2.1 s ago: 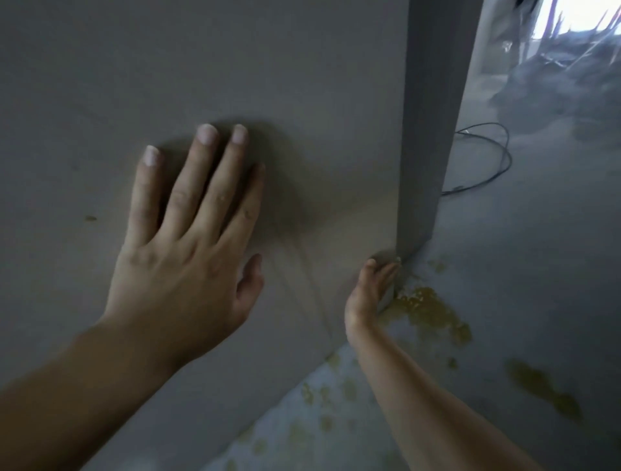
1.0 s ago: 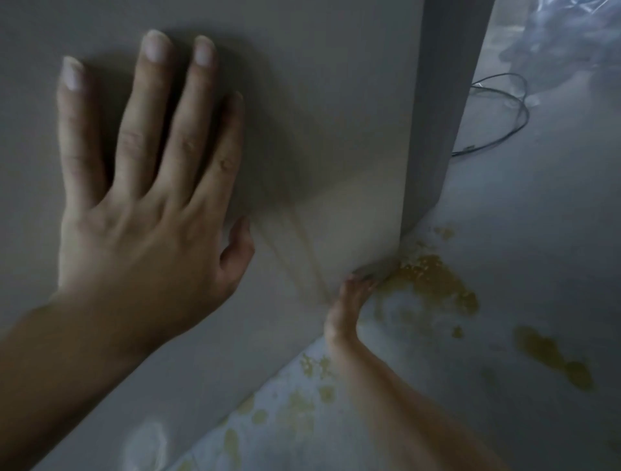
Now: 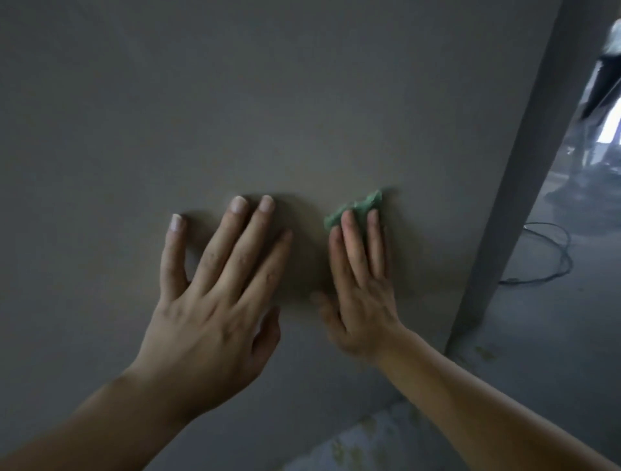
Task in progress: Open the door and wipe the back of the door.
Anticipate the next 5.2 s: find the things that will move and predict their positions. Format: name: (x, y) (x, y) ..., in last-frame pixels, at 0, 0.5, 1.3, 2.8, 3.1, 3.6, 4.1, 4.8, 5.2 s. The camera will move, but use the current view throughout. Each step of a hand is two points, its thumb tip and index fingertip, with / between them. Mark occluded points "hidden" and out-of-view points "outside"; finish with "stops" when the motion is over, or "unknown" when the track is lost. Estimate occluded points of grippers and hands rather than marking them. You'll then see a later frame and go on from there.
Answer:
small green rag: (355, 212) (282, 184) (283, 240) (399, 327) (365, 370) (366, 395) (370, 382) (376, 362) (249, 159)
left hand: (266, 298)/(271, 227) (233, 283)/(204, 190) (226, 288)/(212, 200) (318, 347)/(329, 293) (325, 355)/(338, 301) (331, 358)/(344, 305) (327, 354)/(337, 303) (312, 367)/(329, 315) (77, 360)/(49, 289)
right hand: (318, 279)/(336, 218) (291, 257)/(262, 194) (281, 302)/(261, 255) (355, 349)/(386, 325) (323, 408)/(351, 373) (352, 390)/(378, 388) (369, 395)/(388, 398) (340, 386)/(372, 360) (226, 250)/(229, 167)

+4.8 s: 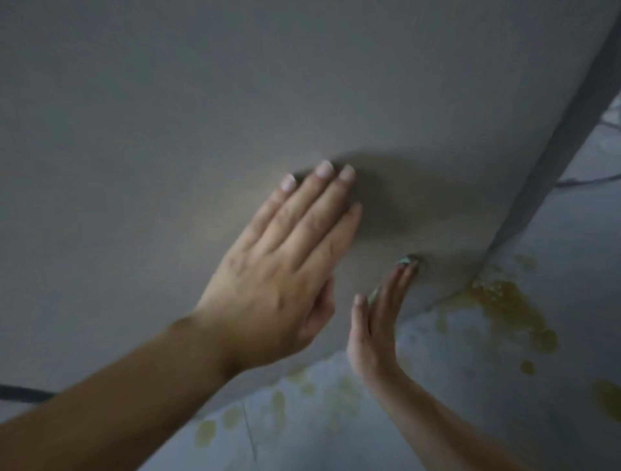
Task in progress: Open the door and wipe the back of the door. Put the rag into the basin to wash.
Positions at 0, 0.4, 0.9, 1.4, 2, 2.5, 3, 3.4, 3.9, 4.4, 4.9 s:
small green rag: (403, 266) outside outside (250, 129) (222, 200) outside outside hidden hidden hidden hidden
left hand: (323, 266)/(343, 199) outside outside (29, 331)/outside (134, 354)/(105, 300) (29, 294)/outside outside outside unknown
right hand: (359, 292)/(397, 265) (134, 34)/outside outside (283, 192)/(217, 134) (256, 244)/(200, 208) (102, 107)/outside (37, 85)/outside unknown

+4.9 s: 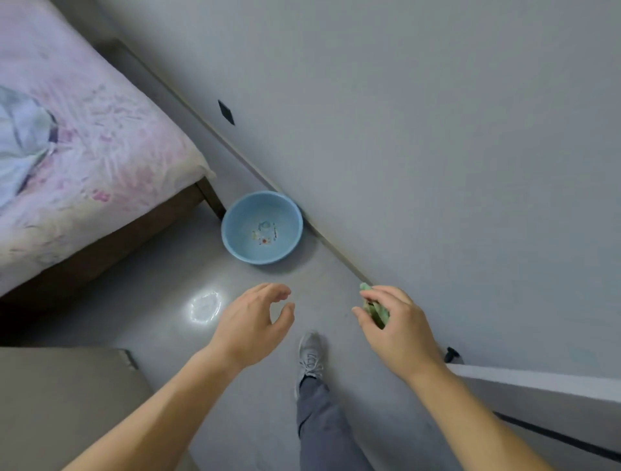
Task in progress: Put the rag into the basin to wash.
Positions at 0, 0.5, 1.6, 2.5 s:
small green rag: (375, 307) (294, 220) (285, 245) (290, 251)
left hand: (292, 304)/(288, 298) (240, 213)/(239, 214) (280, 240)/(281, 243) (286, 249)/(286, 246)
right hand: (356, 314)/(361, 300) (285, 223)/(289, 219) (277, 256)/(279, 250) (291, 251)/(293, 249)

